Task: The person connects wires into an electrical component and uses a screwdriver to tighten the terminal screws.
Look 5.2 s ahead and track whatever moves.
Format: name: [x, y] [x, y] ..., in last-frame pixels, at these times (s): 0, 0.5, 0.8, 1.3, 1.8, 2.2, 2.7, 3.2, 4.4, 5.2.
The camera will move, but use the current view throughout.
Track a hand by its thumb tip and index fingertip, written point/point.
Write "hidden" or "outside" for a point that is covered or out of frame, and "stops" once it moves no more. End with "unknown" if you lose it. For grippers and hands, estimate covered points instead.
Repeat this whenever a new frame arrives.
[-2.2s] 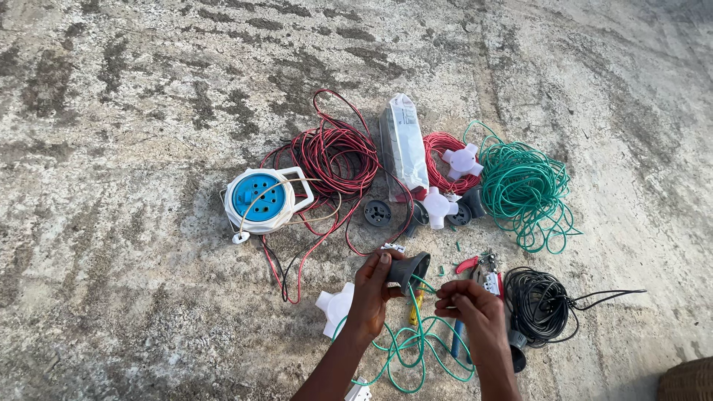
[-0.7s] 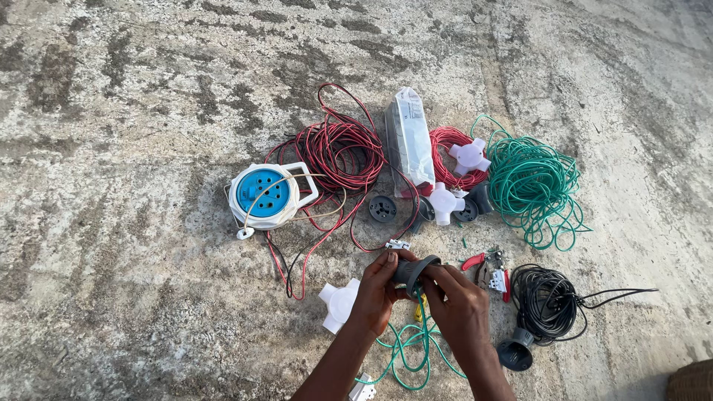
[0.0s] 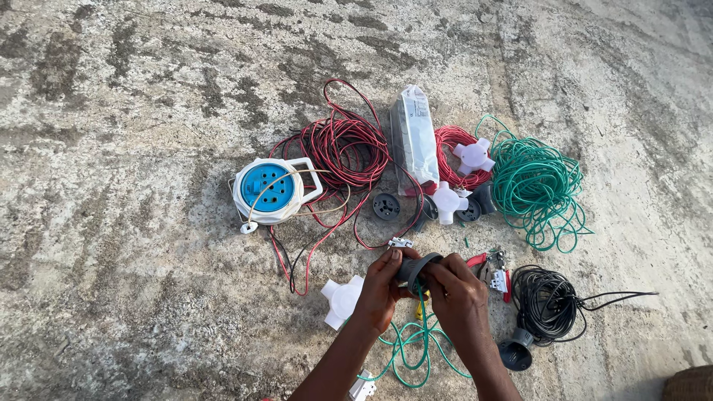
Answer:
right hand: [430, 276]/[428, 268] [428, 279]/[428, 269] [428, 279]/[430, 268] [428, 281]/[429, 272] [426, 279]/[431, 269] [431, 279]/[431, 268] [427, 283]/[431, 274] [438, 282]/[436, 269] [445, 284]/[442, 276] [433, 284]/[434, 270]

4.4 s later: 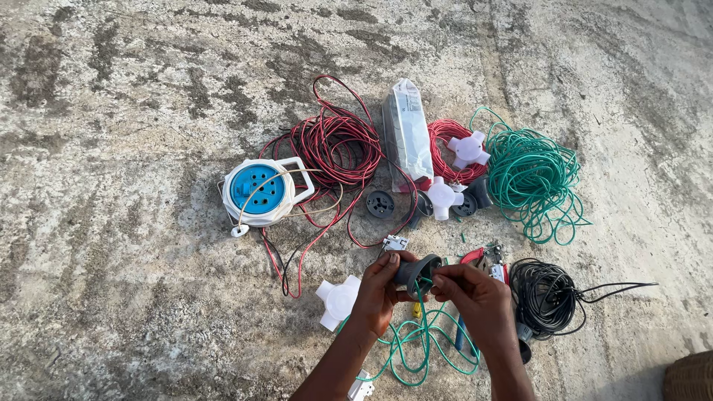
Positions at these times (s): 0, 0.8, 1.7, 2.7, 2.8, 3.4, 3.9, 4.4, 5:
dark grey lamp holder: [417, 274] [418, 275] [417, 276] [410, 271] [409, 270] [401, 267] [399, 267] [405, 263] [399, 268]
yellow screwdriver: [418, 309] [418, 309] [418, 309] [418, 309] [418, 309] [418, 309] [418, 309] [418, 309] [467, 272]
left hand: [393, 255]/[411, 260] [395, 257]/[413, 261] [396, 256]/[412, 262] [386, 253]/[404, 256] [385, 252]/[405, 255] [379, 252]/[399, 256] [377, 254]/[398, 258] [379, 250]/[400, 255] [374, 248]/[396, 266]
right hand: [441, 280]/[438, 272] [429, 281]/[429, 267] [425, 282]/[428, 273] [421, 273]/[422, 263] [421, 274]/[420, 262] [406, 274]/[407, 266] [405, 277]/[402, 268] [442, 293]/[445, 281] [489, 292]/[474, 259]

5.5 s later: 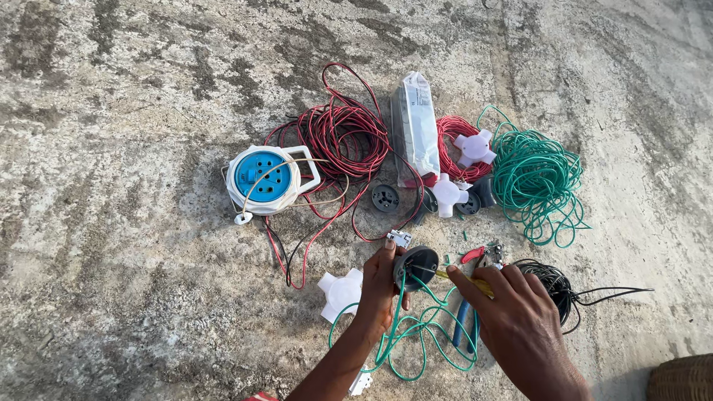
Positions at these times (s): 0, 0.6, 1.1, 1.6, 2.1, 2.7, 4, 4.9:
dark grey lamp holder: [414, 268] [418, 271] [418, 273] [422, 280] stops
yellow screwdriver: [465, 281] [467, 282] [455, 282] [449, 282] [445, 281] [457, 286] [450, 282] [454, 279]
left hand: [387, 244]/[406, 257] [391, 245]/[410, 263] [391, 247]/[410, 265] [395, 254]/[413, 274] [394, 252]/[411, 271] [398, 253]/[414, 274] stops
right hand: [482, 309]/[447, 265] [490, 312]/[450, 265] [475, 307]/[448, 272] [473, 299]/[449, 272] [477, 298]/[452, 275] [460, 305]/[460, 277] [484, 307]/[454, 277] [481, 301]/[461, 275]

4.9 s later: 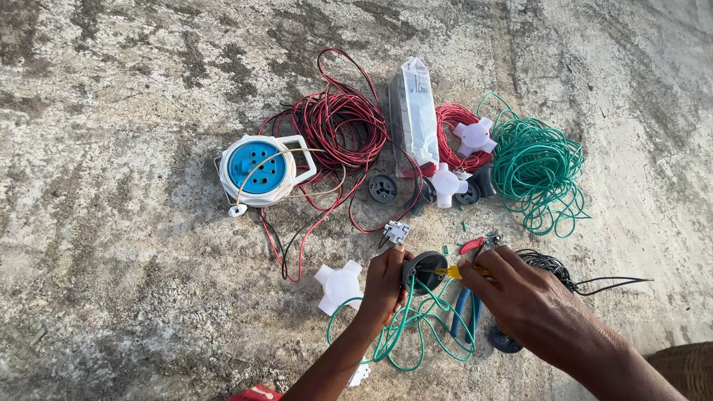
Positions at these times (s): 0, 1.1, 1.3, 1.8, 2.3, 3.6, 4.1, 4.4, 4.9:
yellow screwdriver: [453, 272] [456, 276] [464, 280] [464, 273] [463, 274] [460, 277] [460, 286] [455, 283] [514, 296]
left hand: [398, 246]/[415, 267] [393, 243]/[411, 263] [394, 244]/[412, 265] [394, 240]/[411, 262] [396, 242]/[415, 263] [394, 243]/[414, 265] [393, 243]/[411, 263] [400, 242]/[415, 262] [416, 233]/[424, 255]
right hand: [480, 295]/[461, 268] [477, 281]/[481, 274] [487, 274]/[490, 281] [493, 294]/[481, 266] [493, 296]/[477, 267] [505, 306]/[471, 264] [493, 310]/[457, 270] [468, 307]/[465, 281] [537, 314]/[525, 287]

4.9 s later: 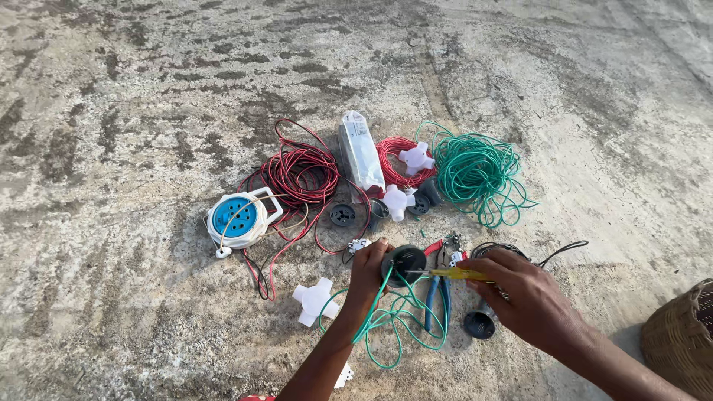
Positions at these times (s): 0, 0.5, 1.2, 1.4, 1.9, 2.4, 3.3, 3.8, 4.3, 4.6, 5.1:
dark grey lamp holder: [403, 265] [417, 252] [425, 246] [426, 248] [436, 254] [429, 248] [434, 259] [436, 249] [448, 238] [438, 241] [430, 243]
short green wire: [390, 320] [412, 328] [404, 321] [404, 320] [412, 328] [408, 321] [411, 326] [413, 329] [427, 334] [426, 335] [421, 329]
yellow screwdriver: [452, 273] [478, 270] [478, 275] [472, 271] [467, 268] [489, 278] [470, 278] [467, 283] [460, 270] [444, 280] [456, 285]
left hand: [382, 243]/[394, 261] [402, 220]/[408, 236] [412, 211]/[417, 229] [415, 214]/[417, 233] [428, 215]/[428, 239] [421, 215]/[420, 232] [430, 219]/[426, 244] [421, 208]/[428, 236] [416, 208]/[438, 224] [406, 216]/[428, 221] [397, 205]/[414, 219]
right hand: [473, 283]/[462, 264] [497, 290]/[486, 267] [501, 304]/[491, 269] [492, 300]/[481, 260] [482, 279]/[462, 278] [497, 300]/[490, 266] [492, 299]/[486, 267] [479, 274]/[452, 295] [441, 284]/[435, 294] [431, 295]/[416, 293] [443, 307]/[435, 305]

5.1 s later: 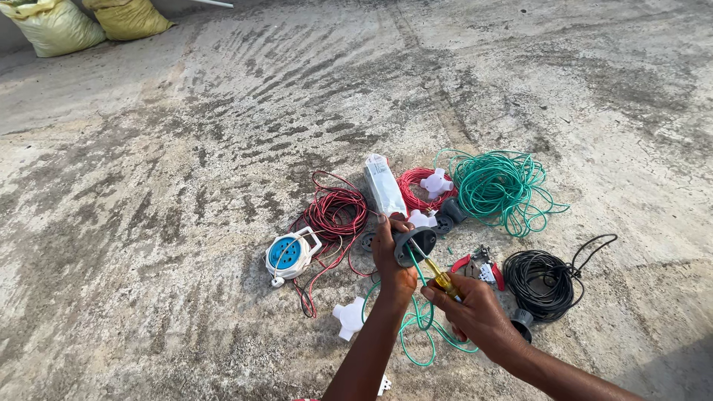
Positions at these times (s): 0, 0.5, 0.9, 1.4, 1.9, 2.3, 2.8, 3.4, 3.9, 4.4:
dark grey lamp holder: [414, 246] [424, 257] [429, 260] [430, 262] [431, 268] [431, 269] [432, 257] [453, 218] [457, 229] [464, 224]
short green wire: [420, 321] [426, 320] [426, 322] [424, 322] [423, 322] [421, 322] [424, 323] [432, 307] [432, 313] [437, 318]
yellow screwdriver: [440, 277] [467, 265] [465, 263] [465, 265] [452, 270] [450, 275] [459, 268] [479, 235] [495, 283] [495, 282]
left hand: [379, 220]/[398, 229] [395, 222]/[412, 240] [402, 224]/[419, 243] [403, 226]/[420, 246] [416, 233]/[425, 252] [412, 232]/[423, 255] [407, 224]/[423, 245] [424, 188]/[428, 195] [450, 252]/[432, 221] [457, 273]/[404, 216]
right hand: [428, 296]/[429, 298] [483, 284]/[461, 262] [480, 282]/[462, 261] [479, 285]/[459, 260] [485, 290]/[460, 264] [476, 301]/[454, 271] [465, 274]/[460, 267] [454, 246]/[458, 228] [469, 249]/[468, 243] [473, 249]/[472, 247]

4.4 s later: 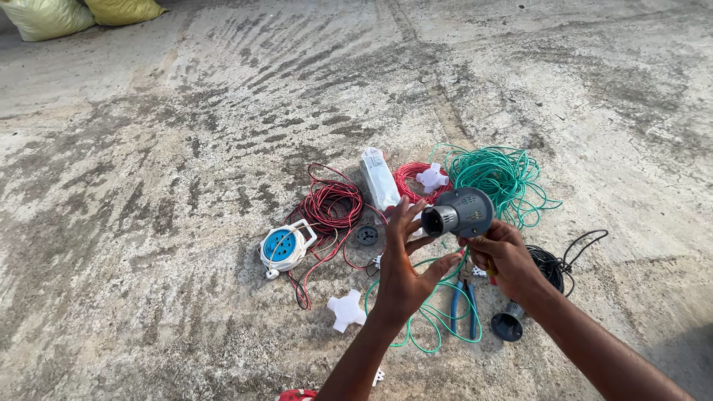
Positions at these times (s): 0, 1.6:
short green wire: [432, 306] [390, 274]
left hand: [454, 261]/[402, 204] [291, 249]/[298, 254]

